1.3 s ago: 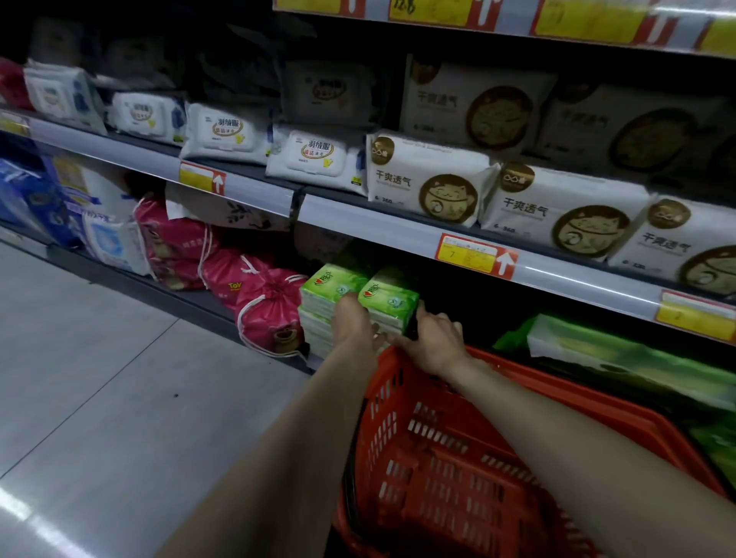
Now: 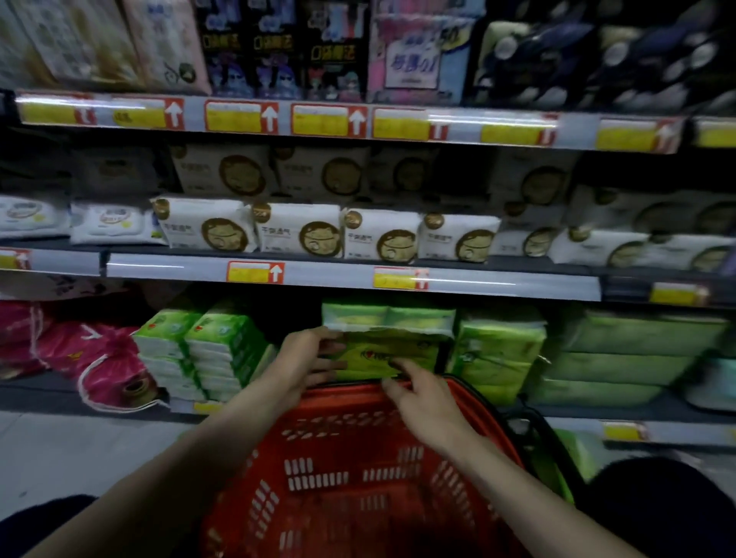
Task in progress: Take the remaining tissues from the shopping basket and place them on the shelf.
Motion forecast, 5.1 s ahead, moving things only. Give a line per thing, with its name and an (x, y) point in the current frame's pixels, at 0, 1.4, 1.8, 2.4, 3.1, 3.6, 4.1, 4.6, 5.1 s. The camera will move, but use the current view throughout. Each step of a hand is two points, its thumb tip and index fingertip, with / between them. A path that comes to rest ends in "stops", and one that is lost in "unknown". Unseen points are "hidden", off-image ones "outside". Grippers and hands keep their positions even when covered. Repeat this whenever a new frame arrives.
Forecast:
large green tissue pack with clear handle strip: (572, 463) (578, 481) (578, 474) (670, 436) (599, 243) (303, 303) (277, 348) (255, 382) (267, 381)
right hand: (384, 373)/(388, 352) (571, 543)/(646, 527) (580, 540)/(644, 523) (702, 547)/outside (595, 373)/outside (327, 402)/(369, 271) (238, 459)/(302, 345) (198, 472)/(274, 366) (250, 479)/(294, 366)

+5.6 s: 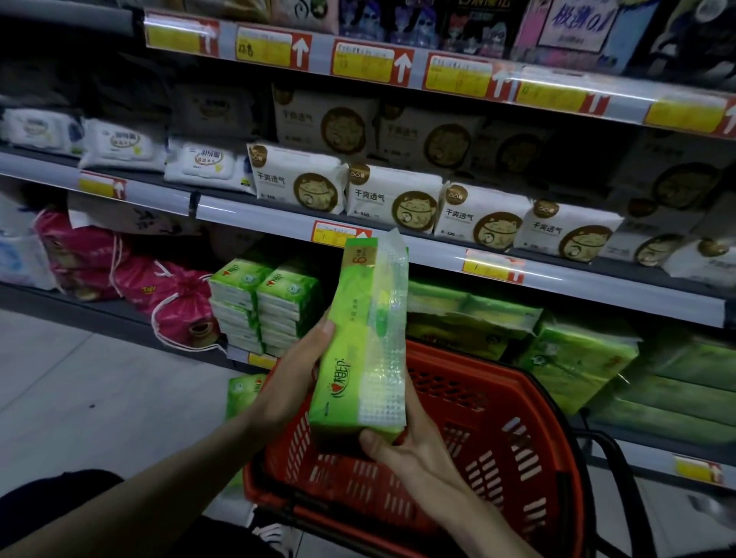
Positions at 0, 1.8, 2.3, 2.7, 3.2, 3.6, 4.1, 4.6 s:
large green tissue pack with clear handle strip: (362, 345) (264, 353) (340, 338) (356, 329) (356, 334) (359, 330) (369, 317) (364, 312)
right hand: (352, 433)/(390, 347) (209, 404)/(311, 304) (311, 332)/(361, 285) (339, 333)/(358, 305) (341, 345)/(377, 373) (334, 390)/(349, 390) (355, 358)/(362, 338) (351, 358)/(360, 353)

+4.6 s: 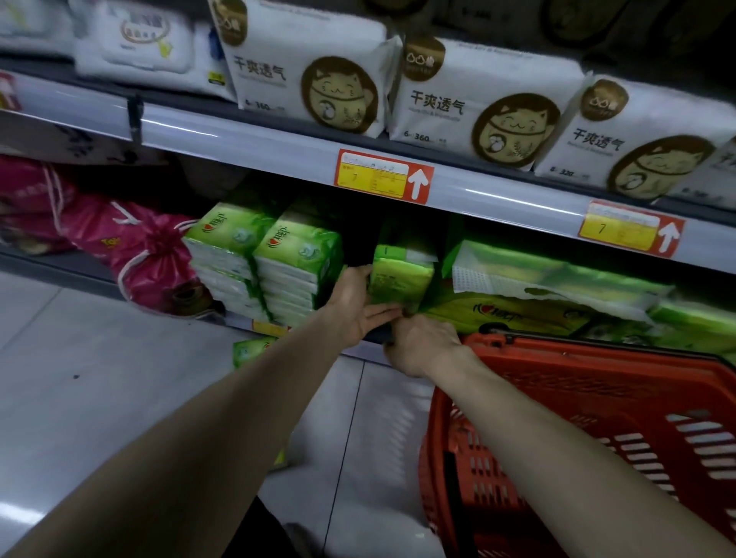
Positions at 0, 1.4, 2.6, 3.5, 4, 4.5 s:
slim green pocket tissue pack: (255, 362) (249, 396) (214, 434) (293, 289) (283, 262) (277, 235)
left hand: (373, 271)/(390, 281) (250, 398)/(259, 419) (215, 449)/(209, 465) (290, 321)/(283, 355) (267, 270)/(260, 297) (243, 254)/(257, 265)
right hand: (388, 340)/(396, 329) (247, 446)/(252, 436) (259, 446)/(280, 424) (315, 311)/(332, 309) (283, 309)/(319, 272) (280, 267)/(321, 236)

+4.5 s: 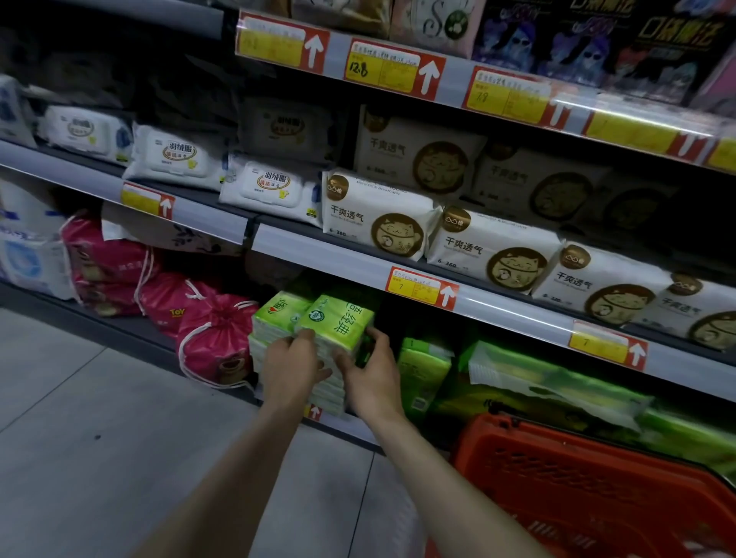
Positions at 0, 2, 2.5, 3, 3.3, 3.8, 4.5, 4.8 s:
left hand: (307, 334)/(314, 344) (243, 344)/(260, 361) (307, 388)/(302, 368) (304, 394)/(303, 375) (252, 373)/(276, 380) (265, 340)/(306, 347) (324, 357)/(351, 368) (430, 351)/(438, 379)
right hand: (333, 347)/(365, 325) (338, 335)/(352, 356) (331, 369)/(348, 357) (325, 392)/(335, 379) (337, 394)/(332, 401) (367, 359)/(329, 376) (488, 378)/(448, 402) (652, 457)/(613, 462)

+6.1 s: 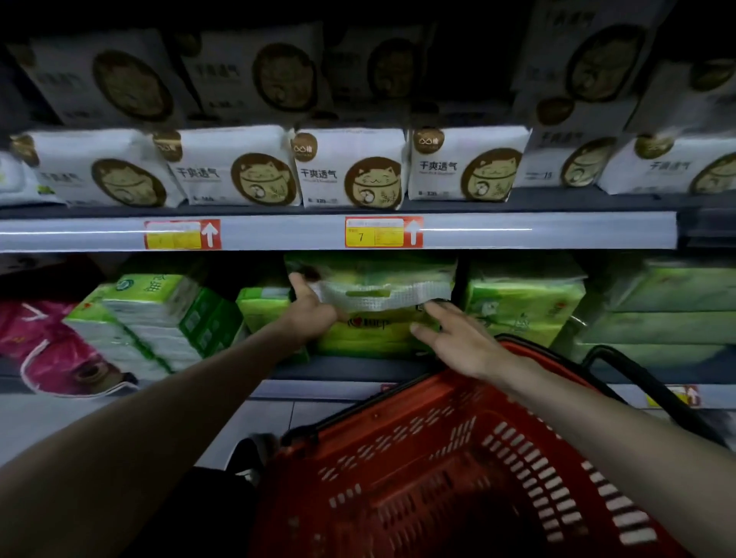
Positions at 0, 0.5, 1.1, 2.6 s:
left hand: (342, 316)/(285, 277) (365, 296)/(337, 293) (516, 300)/(511, 301) (658, 299)/(639, 320)
right hand: (410, 322)/(422, 296) (479, 318)/(476, 319) (547, 326)/(541, 299) outside

